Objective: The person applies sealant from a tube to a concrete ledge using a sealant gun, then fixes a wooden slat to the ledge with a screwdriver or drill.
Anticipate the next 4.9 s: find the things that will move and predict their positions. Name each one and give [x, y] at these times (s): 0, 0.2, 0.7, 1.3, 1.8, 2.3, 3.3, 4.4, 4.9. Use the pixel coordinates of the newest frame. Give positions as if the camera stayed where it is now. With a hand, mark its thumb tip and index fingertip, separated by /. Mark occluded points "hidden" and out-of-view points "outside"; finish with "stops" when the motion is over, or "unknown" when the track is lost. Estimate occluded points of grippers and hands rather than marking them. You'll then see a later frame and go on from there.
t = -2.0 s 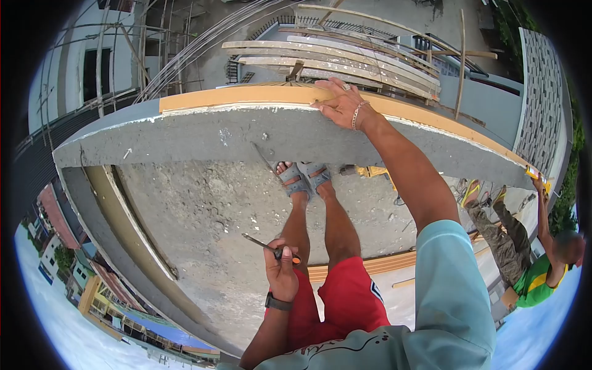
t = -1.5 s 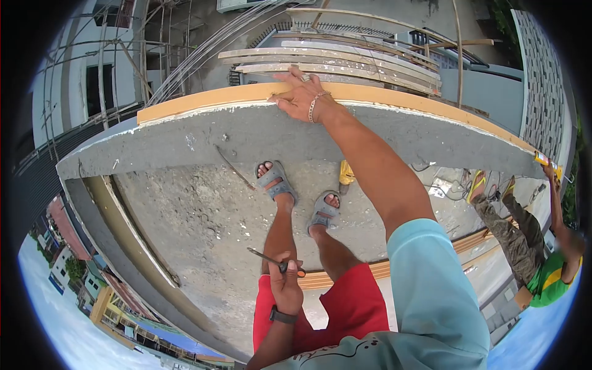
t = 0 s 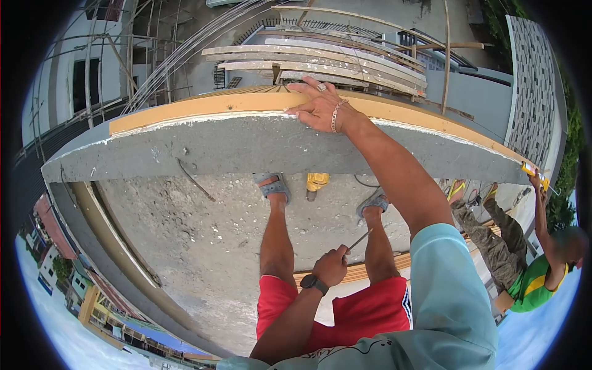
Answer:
screwdriver with black and orange handle: [348, 250] [355, 246] [353, 243] [352, 242] [353, 242] [353, 243] [349, 240] [347, 235] [349, 235]
left hand: [341, 255]/[342, 248] [351, 255]/[353, 250] [349, 252]/[351, 247] [350, 250]/[351, 245] [350, 251]/[351, 245] [351, 251]/[352, 246] [345, 247]/[348, 242] stops
right hand: [300, 114]/[290, 113] [315, 115]/[303, 112] [343, 117]/[334, 114] [372, 121]/[360, 118] [389, 123]/[378, 120] [406, 126]/[396, 123] [299, 107]/[288, 107] [288, 110]/[279, 113] [288, 109]/[277, 109]

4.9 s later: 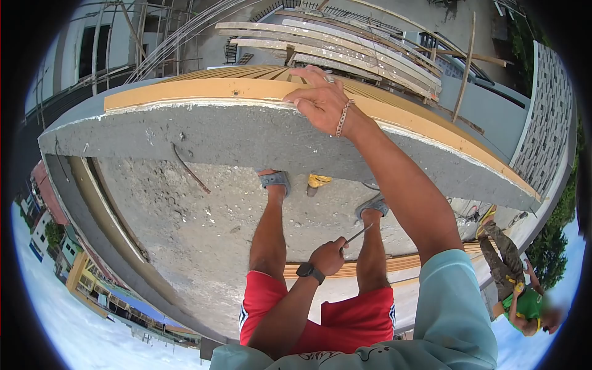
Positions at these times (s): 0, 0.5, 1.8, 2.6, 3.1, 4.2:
right hand: [303, 104]/[290, 101] [292, 103]/[273, 99] [307, 103]/[289, 98] [300, 107]/[280, 105] [314, 114]/[298, 108] [326, 151]/[336, 114]

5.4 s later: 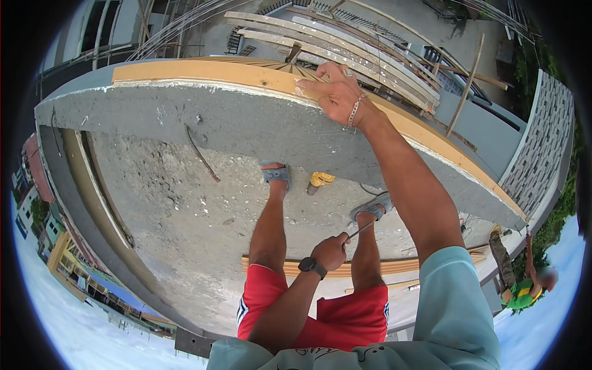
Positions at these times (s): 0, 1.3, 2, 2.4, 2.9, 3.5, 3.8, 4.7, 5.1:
right hand: [328, 98]/[304, 87] [330, 130]/[320, 111] [319, 110]/[301, 99] [319, 109]/[301, 101] [330, 111]/[313, 102] [334, 134]/[326, 114] [354, 139]/[348, 119] [363, 126]/[343, 114] [370, 127]/[349, 106]

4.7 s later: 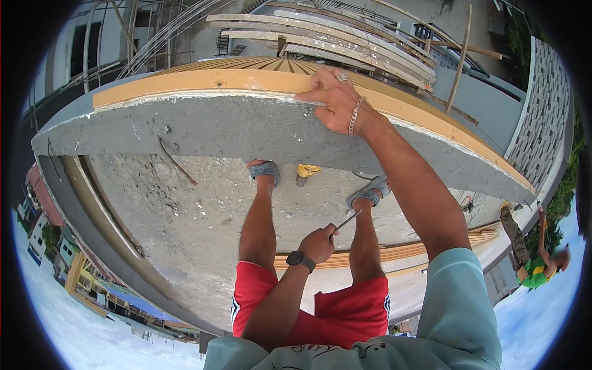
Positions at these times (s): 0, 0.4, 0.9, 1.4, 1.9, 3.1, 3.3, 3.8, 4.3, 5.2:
right hand: [325, 108]/[301, 99] [333, 108]/[306, 90] [348, 108]/[313, 97] [365, 107]/[335, 100] [391, 115]/[364, 107] [426, 128]/[409, 122] [431, 129]/[412, 123] [444, 136]/[429, 129] [438, 161]/[434, 138] [443, 143]/[430, 127]

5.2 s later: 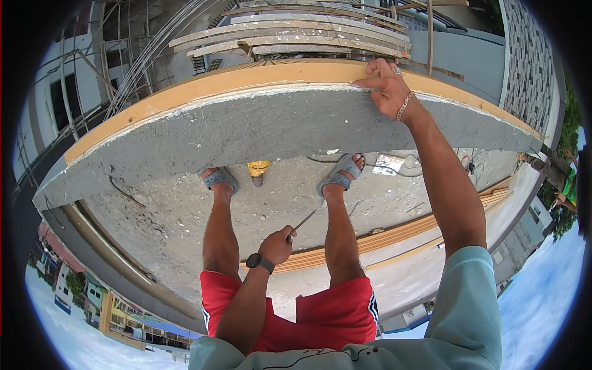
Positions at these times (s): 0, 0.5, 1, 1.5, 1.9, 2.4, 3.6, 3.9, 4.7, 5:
screwdriver with black and orange handle: [292, 231] [294, 230] [298, 230] [299, 230] [295, 229] [291, 229] [296, 229] [296, 229] [268, 193] [243, 120]
left hand: [289, 240]/[292, 234] [291, 240]/[294, 234] [295, 239]/[297, 234] [296, 240]/[298, 233] [292, 240]/[295, 234] [285, 240]/[290, 234] [291, 239]/[293, 234] [292, 239]/[295, 234] [270, 192]/[272, 177] [243, 123]/[237, 107]
right hand: [381, 94]/[357, 80] [374, 89]/[353, 83] [395, 91]/[370, 84] [416, 90]/[402, 80] [403, 96]/[391, 88] [336, 88]/[301, 82] [329, 84]/[301, 84] [345, 84]/[318, 84] [376, 86]/[353, 84] [390, 88]/[369, 86]

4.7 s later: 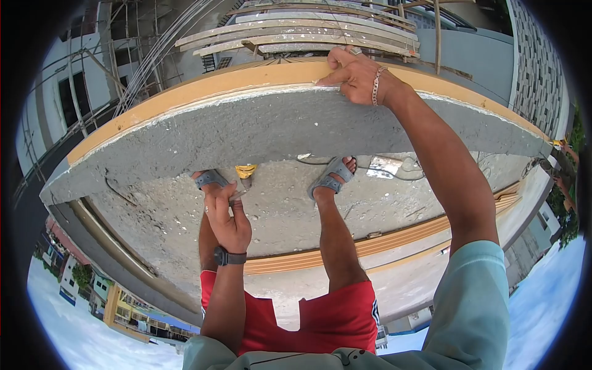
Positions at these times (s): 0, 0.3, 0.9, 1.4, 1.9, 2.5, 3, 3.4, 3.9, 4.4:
screwdriver with black and orange handle: [231, 199] [210, 128] [217, 121] [216, 121] [216, 121] [206, 127] [206, 126] [206, 125] [203, 127] [200, 128]
left hand: [235, 197]/[234, 183] [212, 130]/[203, 116] [218, 125]/[209, 112] [219, 125]/[211, 112] [217, 124]/[209, 113] [209, 127]/[201, 119] [210, 126]/[202, 119] [211, 125]/[203, 118] [207, 126]/[197, 120] [205, 126]/[193, 121]
right hand: [349, 83]/[323, 83] [367, 85]/[343, 84] [400, 89]/[375, 86] [425, 96]/[406, 90] [446, 110]/[426, 94] [404, 86]/[381, 79] [383, 90]/[364, 88] [395, 91]/[380, 89] [421, 95]/[406, 91] [440, 100]/[425, 94]

